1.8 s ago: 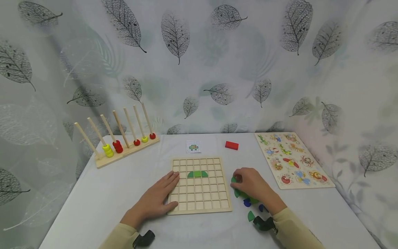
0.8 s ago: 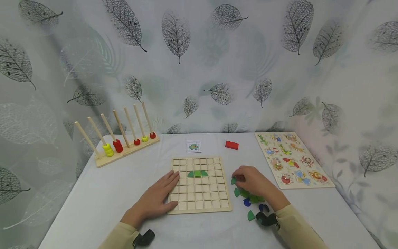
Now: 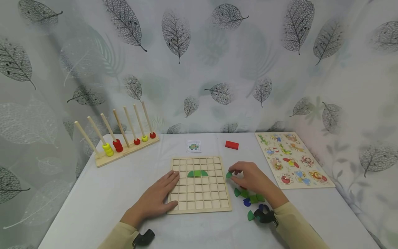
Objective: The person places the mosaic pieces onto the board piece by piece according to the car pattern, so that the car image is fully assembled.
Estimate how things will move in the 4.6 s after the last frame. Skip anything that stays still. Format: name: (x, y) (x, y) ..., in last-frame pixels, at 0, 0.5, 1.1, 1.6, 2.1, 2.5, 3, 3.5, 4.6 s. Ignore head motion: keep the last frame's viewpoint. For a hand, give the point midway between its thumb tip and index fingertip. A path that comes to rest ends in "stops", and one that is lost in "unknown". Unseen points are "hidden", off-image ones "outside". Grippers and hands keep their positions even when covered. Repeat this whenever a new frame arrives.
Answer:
dark green quarter-circle mosaic piece: (228, 176) (220, 172) (211, 171) (203, 171) (196, 171) (190, 174) (184, 178) (182, 181) (183, 182)
right hand: (231, 177) (223, 174) (214, 174) (206, 172) (199, 174) (193, 175) (186, 179) (183, 181) (187, 182)

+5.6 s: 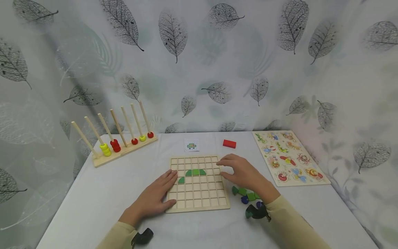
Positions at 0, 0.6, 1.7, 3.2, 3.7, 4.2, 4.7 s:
light green square mosaic piece: (259, 188) (259, 188) (259, 188) (259, 186) (256, 183) (248, 177) (238, 174)
right hand: (221, 170) (232, 171) (256, 181) (261, 188) (259, 185) (250, 180) (240, 176)

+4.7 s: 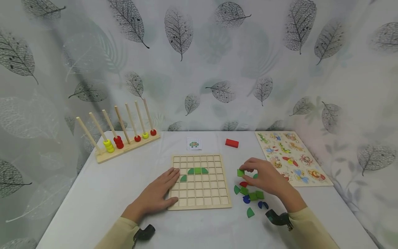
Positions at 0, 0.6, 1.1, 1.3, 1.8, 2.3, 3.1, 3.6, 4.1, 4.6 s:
light green square mosaic piece: (241, 173) (227, 171) (217, 171) (213, 170) (204, 168) (197, 169) (192, 176) stops
right hand: (243, 176) (229, 173) (219, 173) (214, 173) (205, 170) (198, 170) (193, 178) stops

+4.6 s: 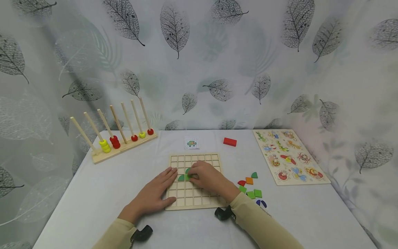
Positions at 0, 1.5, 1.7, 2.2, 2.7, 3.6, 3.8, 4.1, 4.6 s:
right hand: (190, 180) (218, 169) (223, 167) (236, 166) (246, 168) (252, 177) (252, 180) (252, 182) (251, 183)

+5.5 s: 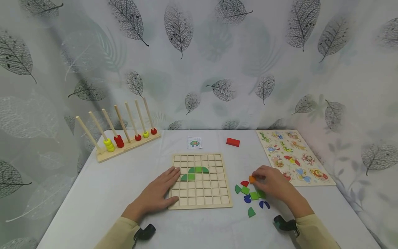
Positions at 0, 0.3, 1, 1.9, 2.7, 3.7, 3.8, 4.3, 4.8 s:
orange square mosaic piece: (252, 179) (250, 177) (242, 173) (228, 171) (215, 170) (205, 171) (204, 172) (201, 177) (199, 177)
right hand: (254, 181) (252, 179) (244, 175) (231, 173) (217, 172) (207, 173) (206, 174) (203, 178) (201, 179)

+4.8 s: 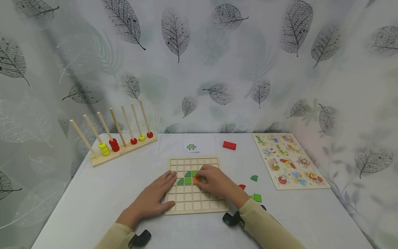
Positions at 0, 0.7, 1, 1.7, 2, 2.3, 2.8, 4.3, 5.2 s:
red quarter-circle mosaic piece: (242, 186) (242, 186) (242, 186) (242, 186) (242, 186) (242, 186) (242, 186) (240, 183) (238, 178)
right hand: (198, 182) (197, 182) (197, 182) (212, 173) (222, 171) (230, 171) (239, 174) (241, 185) (238, 181)

